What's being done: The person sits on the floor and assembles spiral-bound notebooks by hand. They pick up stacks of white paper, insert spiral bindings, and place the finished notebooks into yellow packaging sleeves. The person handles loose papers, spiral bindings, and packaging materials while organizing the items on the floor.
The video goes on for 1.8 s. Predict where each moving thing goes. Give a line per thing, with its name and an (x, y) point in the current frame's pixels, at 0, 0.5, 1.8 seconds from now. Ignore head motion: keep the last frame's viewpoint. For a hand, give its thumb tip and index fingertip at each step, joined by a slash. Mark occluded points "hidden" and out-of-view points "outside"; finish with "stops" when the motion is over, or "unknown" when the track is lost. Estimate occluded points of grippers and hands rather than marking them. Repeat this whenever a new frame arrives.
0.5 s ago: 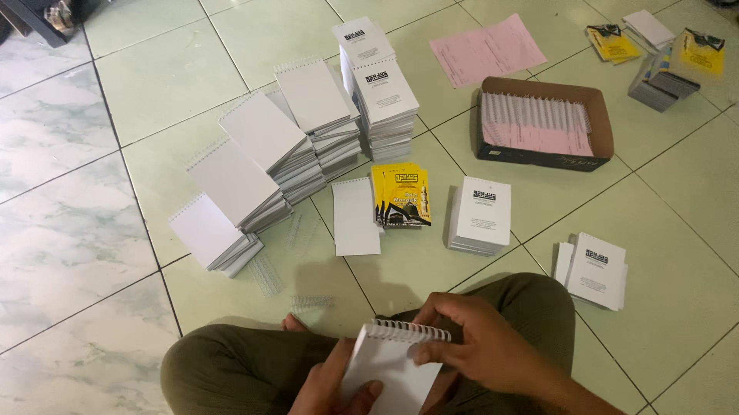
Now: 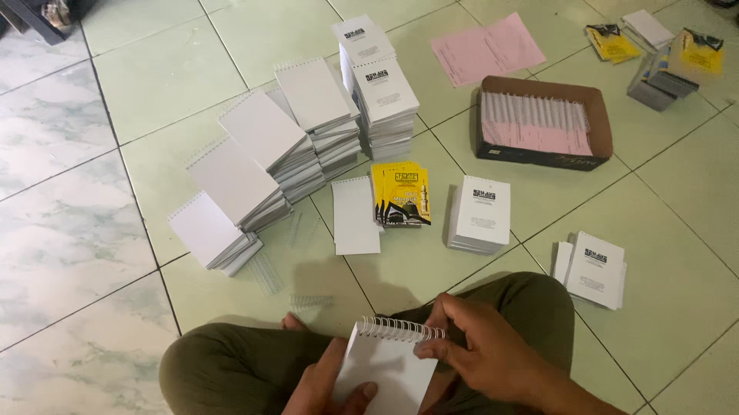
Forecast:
white wire spiral binding: (403, 330) (397, 328) (403, 348)
right hand: (417, 349)/(433, 340) (408, 340)/(427, 335) (397, 354)/(403, 347)

